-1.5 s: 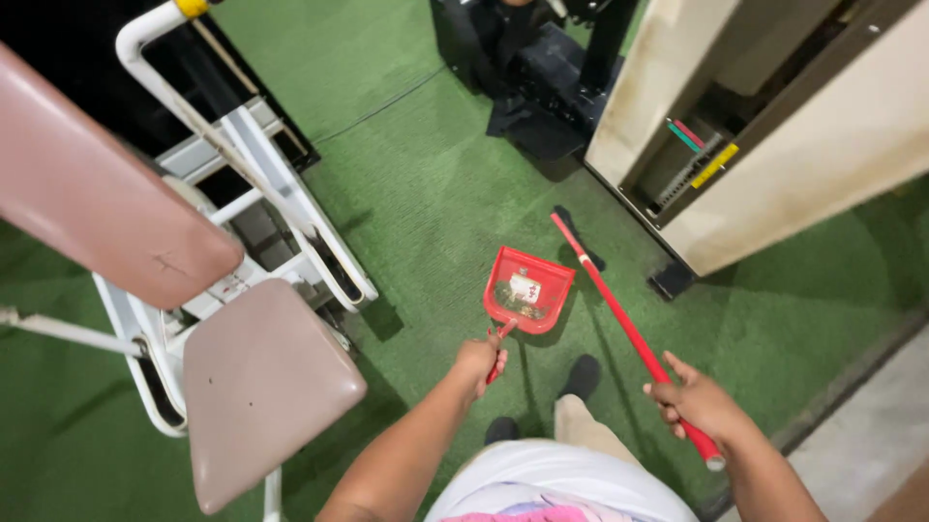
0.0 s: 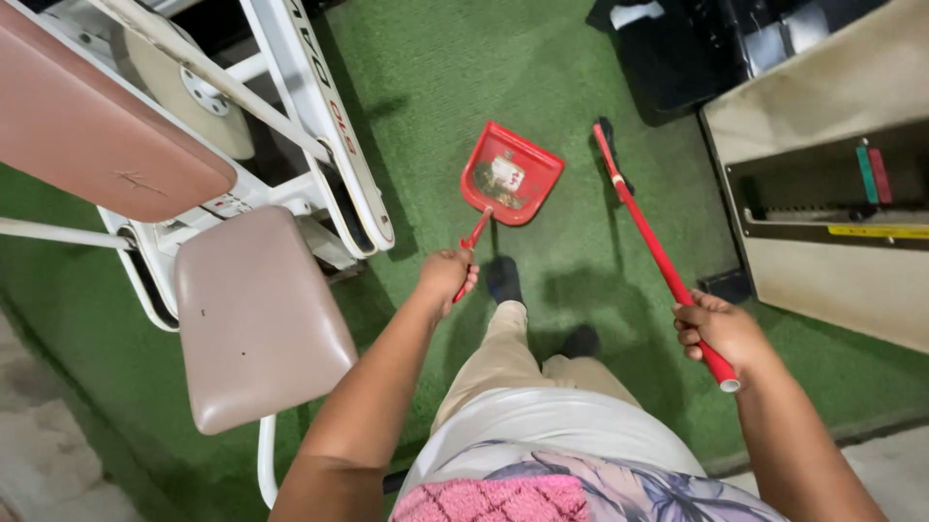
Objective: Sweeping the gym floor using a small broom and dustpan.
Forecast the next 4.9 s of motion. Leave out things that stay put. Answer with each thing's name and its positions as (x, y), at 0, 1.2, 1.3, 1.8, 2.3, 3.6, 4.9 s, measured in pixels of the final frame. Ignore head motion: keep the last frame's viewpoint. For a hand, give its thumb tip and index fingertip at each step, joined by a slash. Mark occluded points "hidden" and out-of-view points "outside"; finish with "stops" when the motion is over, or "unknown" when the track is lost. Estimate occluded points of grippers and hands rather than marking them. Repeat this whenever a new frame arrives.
red dustpan: (509, 175) (503, 139) (505, 138) (496, 150) (460, 200) (485, 253) (505, 214)
small red broom with black bristles: (653, 246) (631, 185) (606, 193) (658, 158) (617, 125) (600, 194) (622, 141)
left hand: (467, 248)/(472, 259) (496, 213)/(498, 227) (497, 217)/(498, 235) (498, 226)/(502, 242) (476, 286)/(485, 289) (513, 301)/(514, 316) (497, 280)/(504, 287)
right hand: (675, 308)/(681, 305) (631, 255)/(631, 250) (614, 265)/(613, 258) (714, 215)/(705, 210) (685, 148)/(682, 147) (664, 233)/(657, 234) (701, 182)/(674, 166)

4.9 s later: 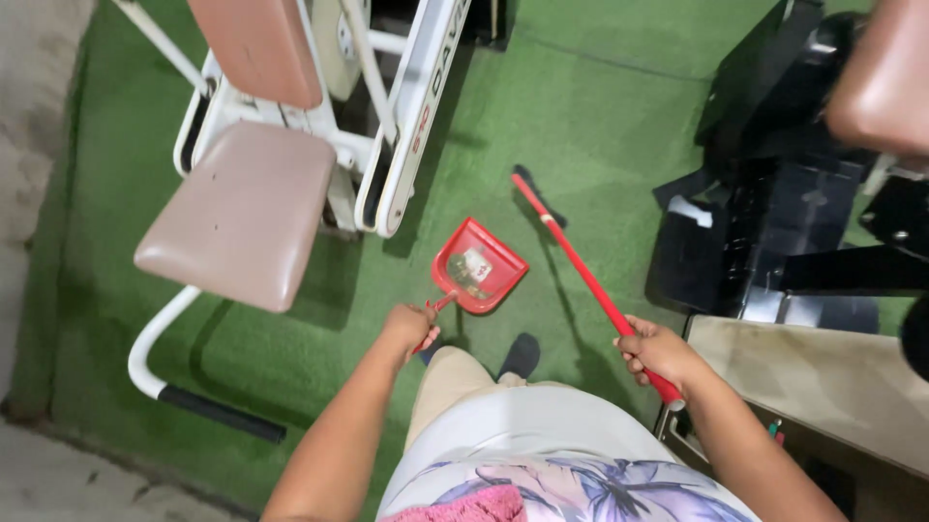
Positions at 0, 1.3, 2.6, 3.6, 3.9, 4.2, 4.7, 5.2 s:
red dustpan: (478, 270) (582, 117) (629, 31) outside outside outside (654, 7) (641, 26)
small red broom with black bristles: (588, 278) (634, 192) (729, 54) (690, 61) (760, 12) (708, 61) (733, 65) (731, 41)
left hand: (435, 312)/(437, 321) (525, 168)/(525, 174) (583, 63)/(580, 76) (625, 29)/(622, 41) (629, 27)/(626, 37) (631, 23)/(626, 34) (615, 39)/(613, 49) (593, 47)/(587, 58)
right hand: (618, 346)/(612, 323) (614, 232)/(617, 235) (733, 103)/(730, 109) (718, 102)/(704, 98) (778, 62)/(771, 59) (725, 99)/(718, 101) (720, 118)/(722, 122) (723, 99)/(727, 99)

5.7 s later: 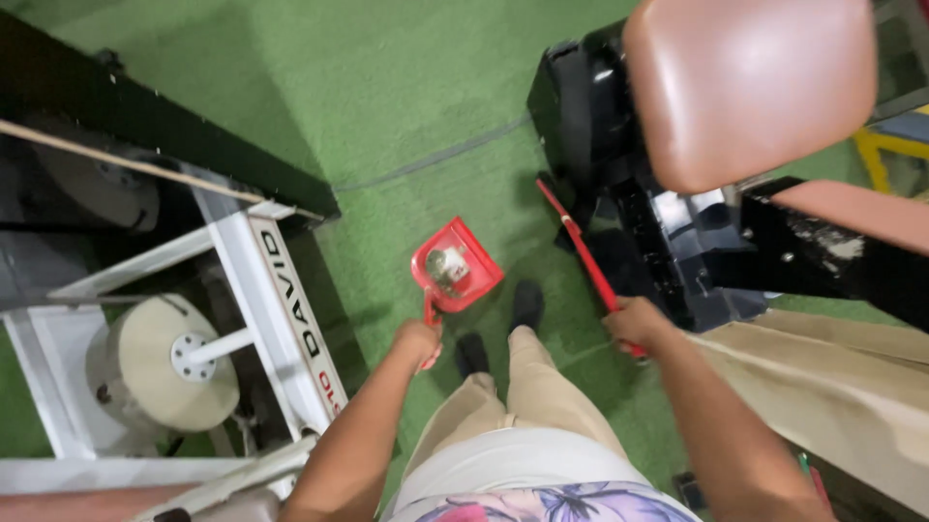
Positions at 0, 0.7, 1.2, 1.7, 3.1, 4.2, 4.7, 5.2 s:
red dustpan: (454, 268) (445, 267) (452, 265) (441, 168) outside outside outside outside
small red broom with black bristles: (588, 261) (559, 245) (538, 260) (539, 157) outside outside outside outside
left hand: (441, 325)/(439, 340) (441, 319)/(444, 336) (443, 298)/(443, 308) (425, 233)/(429, 245) (352, 39)/(354, 48) outside outside outside
right hand: (604, 322)/(602, 320) (582, 305)/(584, 302) (598, 296)/(588, 293) (587, 219)/(580, 213) outside outside outside outside

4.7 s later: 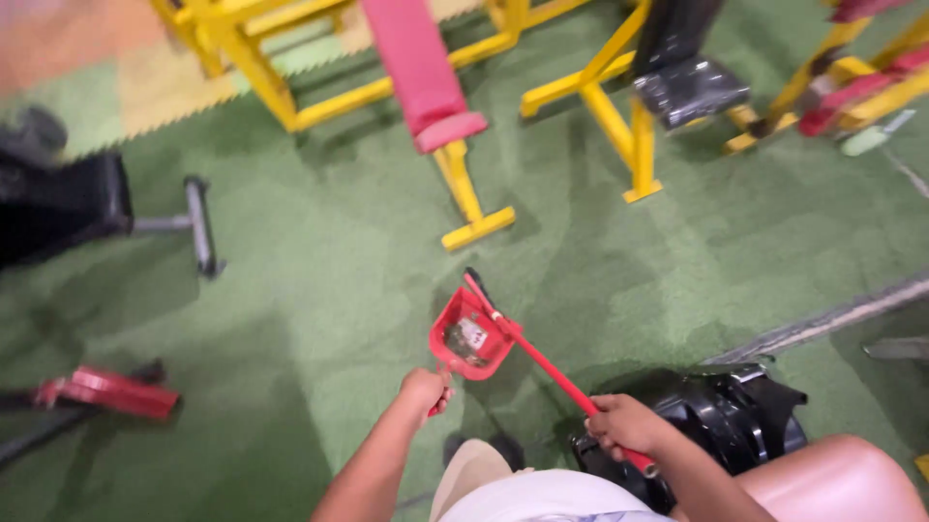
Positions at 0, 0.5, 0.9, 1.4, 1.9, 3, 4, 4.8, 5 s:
red dustpan: (470, 336) (587, 267) (642, 222) (738, 198) (888, 161) outside outside outside outside
small red broom with black bristles: (549, 368) (640, 302) (678, 258) (802, 229) outside outside outside outside outside
left hand: (448, 373)/(451, 384) (532, 290)/(522, 301) (579, 239)/(568, 245) (685, 206)/(675, 212) (828, 182)/(817, 188) outside outside outside outside
right hand: (587, 425)/(583, 421) (646, 353)/(645, 357) (669, 302)/(666, 309) (784, 275)/(780, 278) outside/(920, 264) outside outside outside outside

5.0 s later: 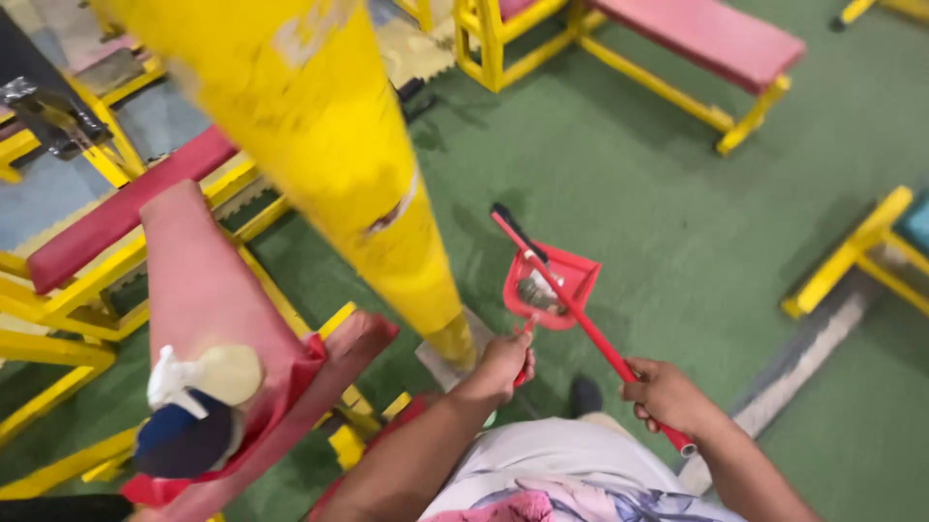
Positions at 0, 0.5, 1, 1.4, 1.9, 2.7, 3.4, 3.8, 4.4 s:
red dustpan: (549, 289) (544, 214) (507, 171) (470, 129) (428, 84) outside outside outside outside
small red broom with black bristles: (586, 323) (631, 223) (602, 170) (545, 113) (488, 68) outside outside outside outside
left hand: (526, 332)/(530, 348) (552, 254)/(558, 264) (524, 205)/(533, 212) (483, 156)/(493, 162) (447, 119)/(458, 125) (392, 25)/(401, 29) (358, 16)/(365, 21) (315, 8)/(321, 12) outside
right hand: (622, 391)/(616, 380) (696, 270)/(679, 249) (668, 203)/(651, 194) (602, 137)/(587, 132) (545, 86)/(529, 84) outside outside outside outside

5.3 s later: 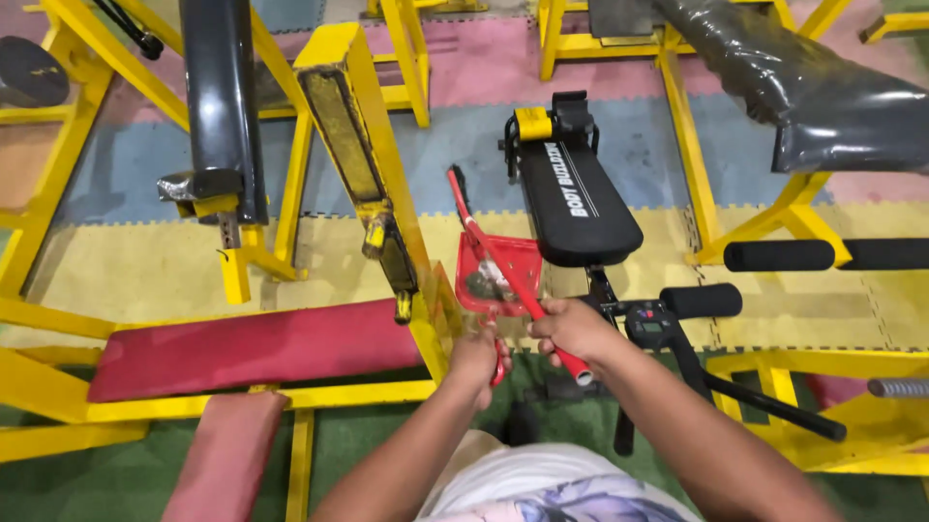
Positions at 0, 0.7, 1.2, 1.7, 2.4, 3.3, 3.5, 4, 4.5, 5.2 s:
red dustpan: (498, 277) (474, 250) (472, 243) (433, 184) (407, 137) (385, 130) (379, 130) (391, 130) (411, 135) (415, 148)
small red broom with black bristles: (508, 273) (503, 242) (498, 222) (473, 178) (420, 111) (377, 116) (383, 108) (428, 83) (455, 83) (467, 104)
left hand: (492, 325)/(502, 339) (496, 276)/(501, 287) (491, 258)/(498, 268) (472, 223)/(483, 230) (444, 186)/(456, 193) (452, 171)/(461, 175) (439, 161)/(445, 164) (443, 149)/(457, 150) (446, 153)/(458, 156) (453, 153)/(463, 153)
right hand: (530, 330)/(526, 322) (535, 291)/(528, 284) (529, 271)/(522, 262) (504, 214)/(500, 211) (459, 140)/(458, 140) (420, 118)/(415, 125) (425, 111)/(424, 117) (486, 93)/(472, 98) (504, 105)/(490, 105) (507, 121)/(502, 123)

